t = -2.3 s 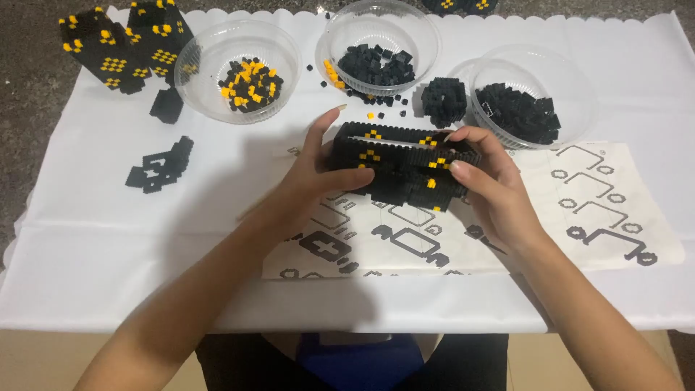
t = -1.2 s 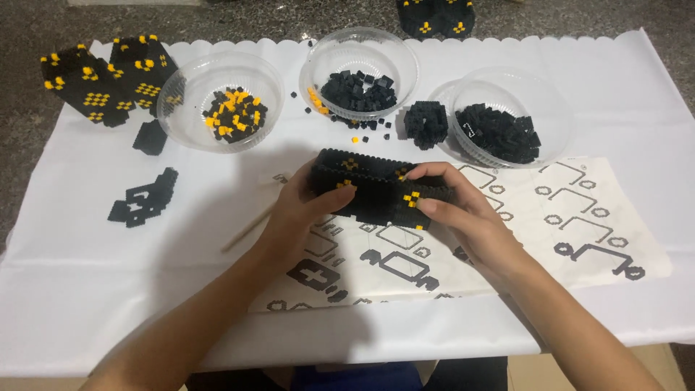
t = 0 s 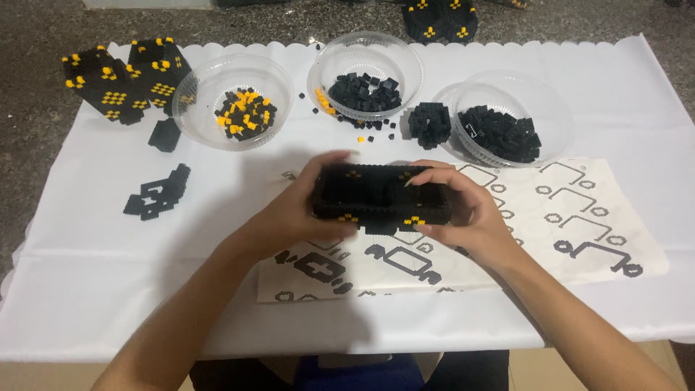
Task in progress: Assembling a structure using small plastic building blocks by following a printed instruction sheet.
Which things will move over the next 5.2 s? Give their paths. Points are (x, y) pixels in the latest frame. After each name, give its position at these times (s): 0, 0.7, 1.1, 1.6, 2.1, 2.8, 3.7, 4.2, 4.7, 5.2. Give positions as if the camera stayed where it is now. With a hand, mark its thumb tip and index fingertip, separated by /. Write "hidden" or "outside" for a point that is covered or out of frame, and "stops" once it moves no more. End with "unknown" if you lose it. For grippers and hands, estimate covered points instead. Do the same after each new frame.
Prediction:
black rectangular block frame with yellow accents: (381, 193) (362, 202) (86, 155) (114, 190) (165, 228) (141, 202) stops
black block base with two holes and yellow studs: (380, 218) (369, 222) (356, 218) (349, 226) (355, 232) (105, 292) (168, 180) stops
clear bowl of small black blocks: (366, 79) (366, 79) (366, 79) (366, 79) (366, 79) (366, 79) (371, 67) (415, 58) (419, 53) (419, 53)
bunch of loose yellow and black blocks: (345, 117) (345, 117) (345, 117) (345, 117) (345, 117) (345, 117) (345, 117) (345, 117) (345, 117) (363, 125)
left hand: (360, 242)/(354, 158) (349, 251)/(344, 166) (93, 189)/(30, 146) (102, 234)/(72, 176) (151, 271)/(122, 209) (131, 350)/(95, 256) (352, 69)/(311, 49) (360, 44)/(357, 54) (335, 65)/(325, 61) (349, 75)/(315, 62)
right hand: (422, 231)/(415, 182) (409, 269)/(417, 148) (401, 267)/(393, 172) (397, 270)/(384, 183) (395, 272)/(382, 190) (204, 307)/(137, 231) (430, 120)/(436, 86) (452, 104)/(449, 89) (360, 145)/(371, 119) (374, 139)/(385, 109)

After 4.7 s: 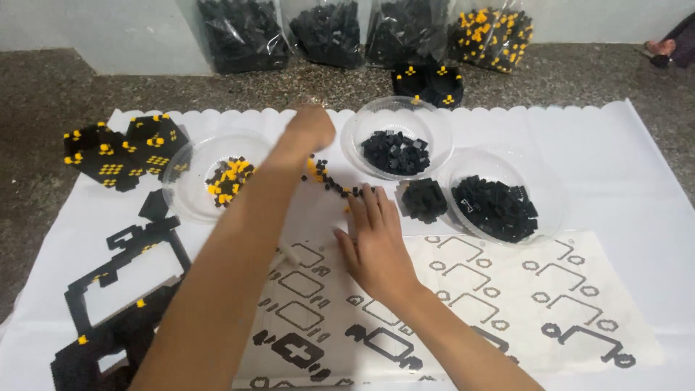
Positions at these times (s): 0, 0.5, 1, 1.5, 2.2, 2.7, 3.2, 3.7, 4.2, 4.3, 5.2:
clear bowl of small black blocks: (397, 140) (397, 140) (397, 140) (411, 129) stops
bunch of loose yellow and black blocks: (329, 179) (348, 194) (355, 193) (358, 194) (362, 197) (336, 197) (313, 205) (313, 205) (309, 199) (311, 195) hidden
left hand: (323, 130)/(315, 124) (332, 150)/(300, 135) (351, 157)/(349, 142) (373, 156)/(375, 143) (369, 192)/(363, 192) (356, 175)/(341, 201) (235, 145)/(222, 163) (251, 153)/(211, 163) (311, 216)/(305, 187) (330, 220)/(298, 177) (342, 173)/(325, 183)
right hand: (338, 228)/(352, 198) (354, 218)/(367, 185) (381, 215)/(381, 179) (387, 217)/(392, 175) (394, 192)/(393, 176) (390, 192)/(388, 176) (343, 227)/(342, 207) (348, 229)/(340, 216) (320, 210)/(314, 186) (339, 197)/(325, 178) (342, 197)/(383, 174)

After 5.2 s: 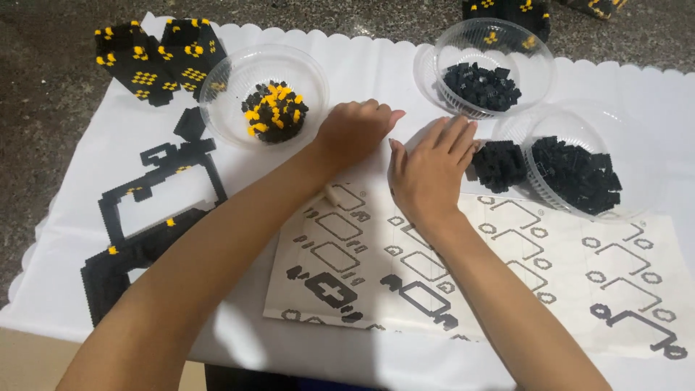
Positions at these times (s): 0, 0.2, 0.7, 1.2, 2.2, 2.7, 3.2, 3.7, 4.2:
left hand: (397, 115)/(375, 124) (408, 104)/(381, 118) (298, 32)/(269, 86) (313, 109)/(294, 133) (337, 152)/(331, 155) (344, 165)/(331, 154) (308, 156)/(312, 141) (300, 162)/(294, 134) (278, 120)/(267, 104)
right hand: (394, 141)/(443, 122) (406, 144)/(438, 120) (340, 153)/(351, 119) (312, 156)/(330, 151) (227, 28)/(275, 81) (202, 27)/(256, 59) (374, 163)/(370, 145) (336, 138)/(332, 133) (321, 96)/(320, 101)

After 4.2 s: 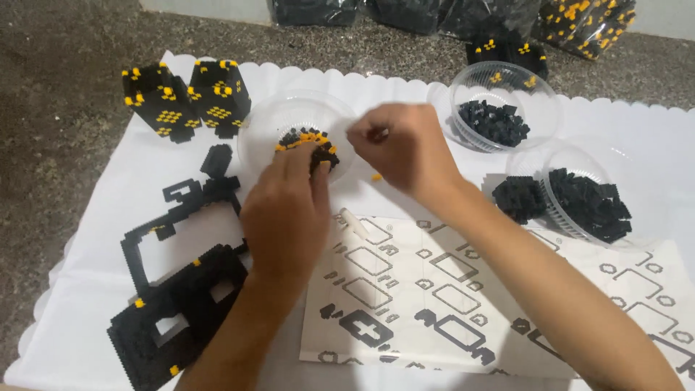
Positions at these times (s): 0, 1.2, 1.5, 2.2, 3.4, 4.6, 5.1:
black block base with two holes and yellow studs: (179, 315) (179, 315) (200, 310) (157, 327) stops
clear bowl of small black blocks: (502, 106) (423, 159) (430, 160) stops
small black box-shaped block piece: (216, 161) (216, 161) (216, 161) (216, 161) (251, 196) (422, 250) (422, 253)
flat black block piece with cutout: (184, 192) (184, 192) (184, 192) (184, 192) (176, 184) (376, 289) (385, 301)
short black block strip: (221, 186) (221, 186) (221, 186) (221, 186) (221, 186) (221, 186) (396, 267)
left hand: (322, 162)/(311, 146) (334, 209)/(330, 180) (221, 374)/(154, 258) (115, 220)/(135, 196) (153, 196)/(172, 173) (365, 286)/(370, 281) (405, 296)/(406, 238)
right hand: (358, 136)/(357, 141) (394, 228)/(401, 189) (325, 280)/(320, 259) (228, 197)/(203, 196) (248, 203)/(236, 195) (449, 301)/(448, 252) (422, 280)/(421, 241)

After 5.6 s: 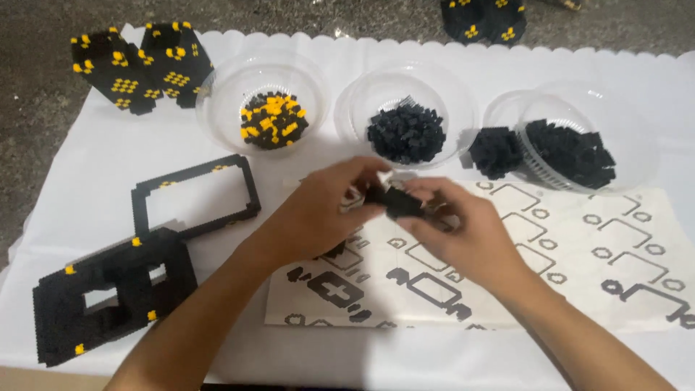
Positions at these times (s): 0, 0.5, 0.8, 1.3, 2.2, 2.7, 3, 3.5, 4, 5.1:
clear bowl of small black blocks: (405, 117) (405, 117) (405, 117) (405, 117) (405, 117) (402, 104) (395, 94) stops
small black box-shaped block piece: (399, 202) (413, 197) (415, 194) (397, 209) (391, 204) (391, 204) (391, 204) (381, 176) (386, 160) (386, 160)
flat black block piece with cutout: (335, 249) (335, 249) (335, 249) (335, 249) (335, 249) (335, 249) (335, 249) (336, 244) (336, 241) (338, 153)
short black block strip: (387, 238) (416, 255) stops
left hand: (382, 209)/(389, 170) (385, 195)/(383, 197) (380, 186)/(382, 181) (332, 219)/(346, 196) (333, 193)/(342, 172) (322, 172)/(308, 150) (336, 173)/(327, 151) (359, 187)/(378, 158) (344, 223)/(343, 186) (380, 225)/(379, 183)
right hand: (398, 232)/(401, 187) (422, 215)/(412, 192) (421, 218)/(416, 188) (405, 225)/(398, 194) (416, 254)/(417, 223) (432, 148)/(413, 169) (420, 162)/(410, 179) (462, 201)/(459, 190) (427, 266)/(421, 228) (447, 221)/(458, 193)

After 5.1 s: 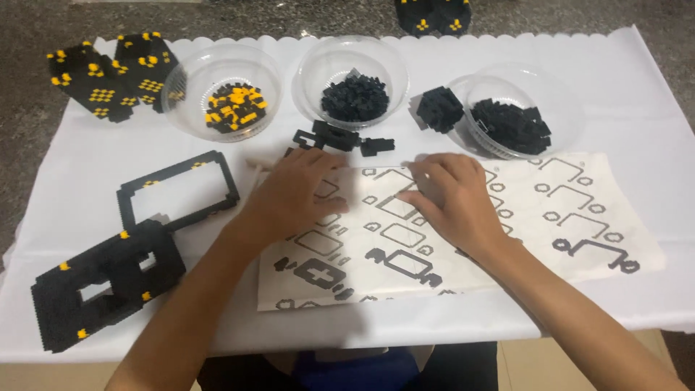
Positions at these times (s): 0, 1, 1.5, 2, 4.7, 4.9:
folded printed instruction sheet: (445, 230) (413, 273) (418, 280) (422, 285) (413, 277) (411, 251)
left hand: (346, 201)/(342, 165) (256, 385)/(269, 348) unknown
right hand: (404, 192)/(412, 167) (600, 373)/(565, 312) unknown

